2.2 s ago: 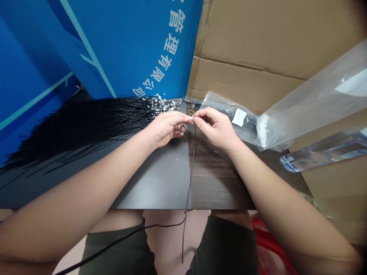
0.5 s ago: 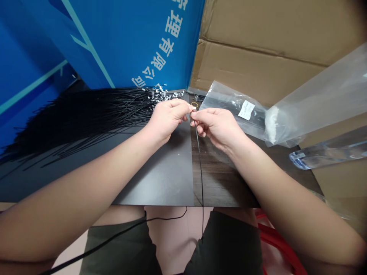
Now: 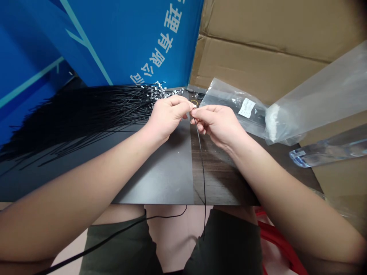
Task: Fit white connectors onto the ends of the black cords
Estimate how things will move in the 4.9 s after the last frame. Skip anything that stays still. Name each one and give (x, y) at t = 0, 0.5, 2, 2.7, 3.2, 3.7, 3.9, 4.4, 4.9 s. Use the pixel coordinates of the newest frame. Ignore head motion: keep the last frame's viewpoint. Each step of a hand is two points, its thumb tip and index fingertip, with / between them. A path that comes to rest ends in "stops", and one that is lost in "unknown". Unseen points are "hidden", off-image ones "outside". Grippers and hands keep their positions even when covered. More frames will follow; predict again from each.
thin black cord: (204, 177) (196, 181) (182, 178) (179, 181) (171, 174) (157, 172) (157, 172) (149, 174) (149, 175)
right hand: (190, 114)/(194, 118) (188, 115)/(191, 120) (199, 107)/(195, 108) (198, 109)/(193, 111) (198, 109)/(192, 112) (198, 110)/(192, 112) (199, 108)/(193, 110) stops

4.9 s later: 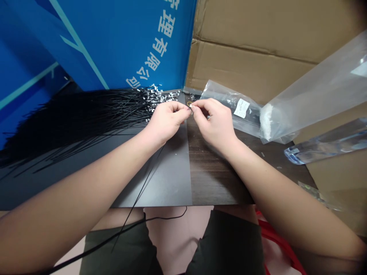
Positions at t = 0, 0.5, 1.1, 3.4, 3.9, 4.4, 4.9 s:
thin black cord: (147, 177) (151, 177) (156, 177) hidden hidden hidden hidden
large clear bag of white connectors: (315, 92) (315, 92) (315, 92) outside (292, 12) (229, 109) (231, 80)
left hand: (193, 112)/(186, 118) (192, 112)/(187, 117) (191, 112)/(187, 117) (202, 128)/(200, 132) (213, 128)/(211, 107) (210, 121)/(208, 120) (200, 94)/(206, 89)
right hand: (195, 108)/(190, 112) (195, 108)/(190, 112) (196, 110)/(190, 112) (327, 85)/(321, 74) (287, 98)/(274, 92) (248, 122)/(244, 117) (269, 181)/(242, 166)

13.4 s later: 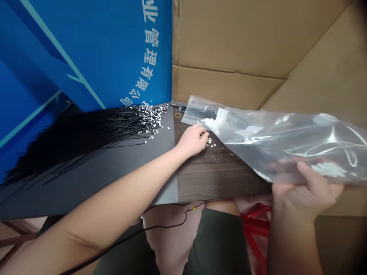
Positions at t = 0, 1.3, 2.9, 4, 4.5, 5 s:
large clear bag of white connectors: (281, 145) (246, 157) (239, 150) (272, 79) (245, 38) (293, 60)
handful of small white connectors: (208, 135) (197, 140) stops
left hand: (207, 134)/(207, 139) (206, 126)/(198, 128) (203, 114)/(198, 122) (243, 127)/(240, 113) (253, 137)/(266, 110) (182, 119)/(181, 123)

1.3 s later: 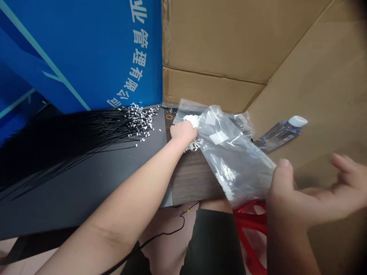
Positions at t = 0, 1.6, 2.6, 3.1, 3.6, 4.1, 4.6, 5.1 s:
large clear bag of white connectors: (235, 157) (228, 150) (255, 85) (232, 46) (271, 69) (261, 84) (253, 113) (253, 113)
left hand: (198, 128)/(190, 130) (194, 116)/(190, 124) (233, 129)/(229, 115) (242, 138)/(252, 113) (174, 121)/(173, 125) (171, 126)/(172, 123) (182, 127)/(185, 126) (190, 108)/(191, 112)

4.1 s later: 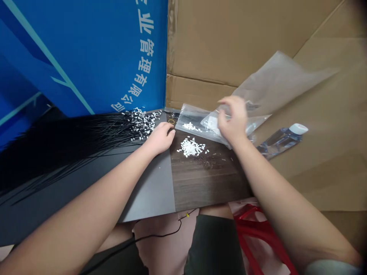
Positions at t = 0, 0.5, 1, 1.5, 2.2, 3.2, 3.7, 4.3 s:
large clear bag of white connectors: (261, 92) (250, 120) stops
left hand: (173, 131)/(174, 128) (185, 132)/(186, 131) (192, 114)/(192, 117) (198, 106)/(198, 118) (197, 108)/(199, 122) (192, 105)/(194, 116) (188, 103)/(193, 117) (190, 116)/(192, 124)
right hand: (220, 112)/(218, 103) (205, 119)/(201, 122) (206, 114)/(199, 117) (208, 110)/(198, 111) unknown

